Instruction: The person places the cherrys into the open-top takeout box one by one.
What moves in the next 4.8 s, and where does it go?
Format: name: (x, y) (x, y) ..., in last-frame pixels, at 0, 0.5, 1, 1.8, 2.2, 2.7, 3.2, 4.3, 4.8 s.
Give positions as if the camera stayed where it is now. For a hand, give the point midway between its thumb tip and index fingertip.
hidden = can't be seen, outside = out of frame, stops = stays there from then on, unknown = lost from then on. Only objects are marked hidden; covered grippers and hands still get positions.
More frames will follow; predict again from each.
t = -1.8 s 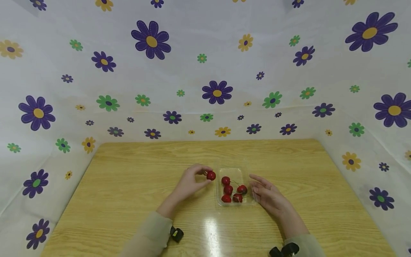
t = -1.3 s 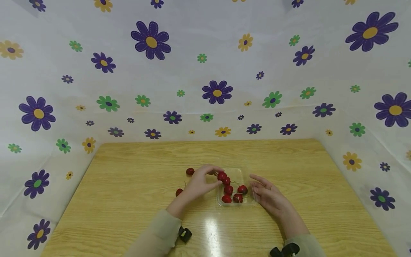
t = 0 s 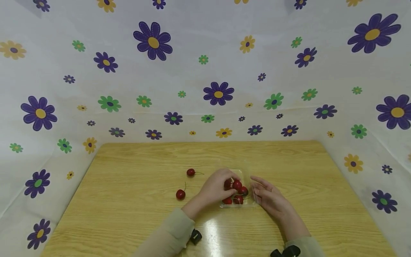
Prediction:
left hand: (238, 184) (238, 186) (237, 185) (236, 184) (229, 184) (221, 184) (212, 183) (194, 182) (188, 185)

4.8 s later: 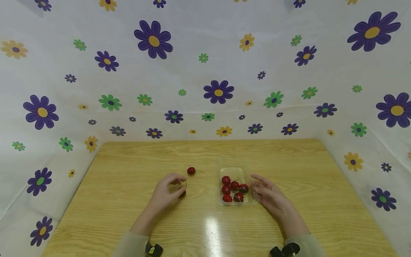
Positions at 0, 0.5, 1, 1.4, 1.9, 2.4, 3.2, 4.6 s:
red cherry: (183, 193) (183, 193) (182, 192) (182, 191) (182, 191) (182, 190) (185, 187) (205, 180)
left hand: (188, 182) (185, 185) (183, 187) (185, 189) (185, 189) (185, 188) (189, 186) (207, 178)

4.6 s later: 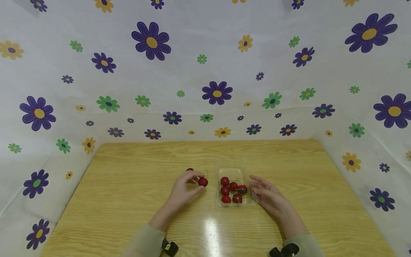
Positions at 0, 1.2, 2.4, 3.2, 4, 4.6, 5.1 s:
red cherry: (203, 182) (225, 176) (234, 180) (235, 181) (239, 180) stops
left hand: (206, 180) (227, 174) (237, 177) (238, 179) (235, 176) (225, 171) (214, 168)

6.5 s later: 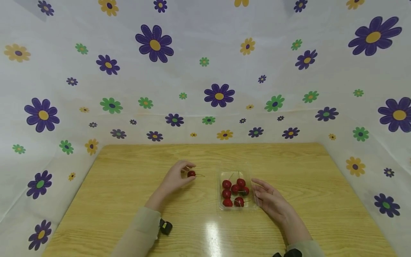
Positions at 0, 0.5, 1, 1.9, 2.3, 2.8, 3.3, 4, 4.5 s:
red cherry: (191, 174) (191, 174) (192, 174) (193, 171) (197, 168) (206, 168) (217, 169) (230, 171) (232, 177)
left hand: (197, 170) (195, 172) (195, 173) (196, 171) (200, 167) (209, 167) (219, 168) (232, 170) (234, 176)

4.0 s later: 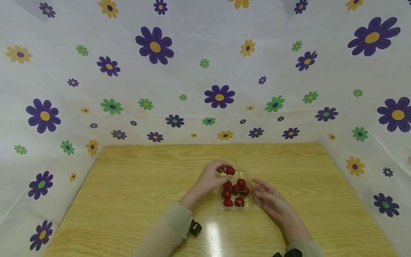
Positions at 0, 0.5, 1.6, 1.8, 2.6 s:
left hand: (232, 170) (235, 176) (234, 179) (234, 179) (229, 180)

